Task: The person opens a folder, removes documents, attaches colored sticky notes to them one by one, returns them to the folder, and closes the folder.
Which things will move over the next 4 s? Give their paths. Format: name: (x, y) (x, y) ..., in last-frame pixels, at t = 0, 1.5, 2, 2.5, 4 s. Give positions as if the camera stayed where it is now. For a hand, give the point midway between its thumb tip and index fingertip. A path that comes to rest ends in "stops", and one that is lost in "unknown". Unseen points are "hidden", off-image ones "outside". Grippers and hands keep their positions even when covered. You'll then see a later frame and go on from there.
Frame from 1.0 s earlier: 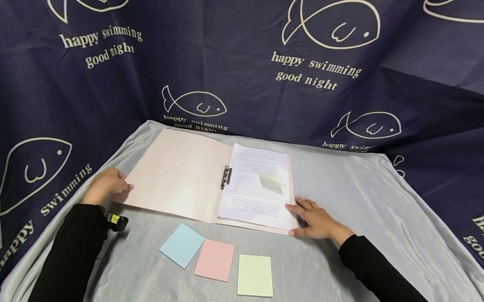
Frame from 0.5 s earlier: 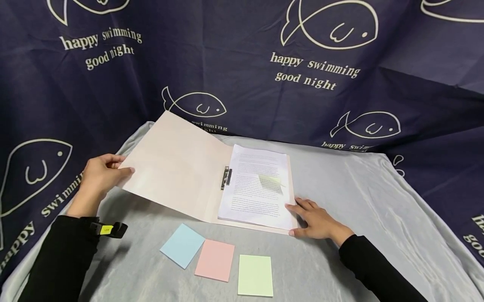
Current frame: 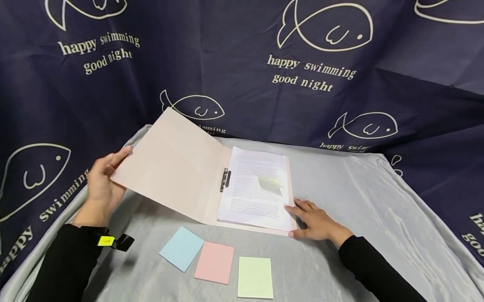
pale pink folder: (212, 179) (224, 180) (241, 176) (250, 178) (253, 186)
left hand: (118, 150) (194, 150) (247, 164) (271, 193) (272, 227)

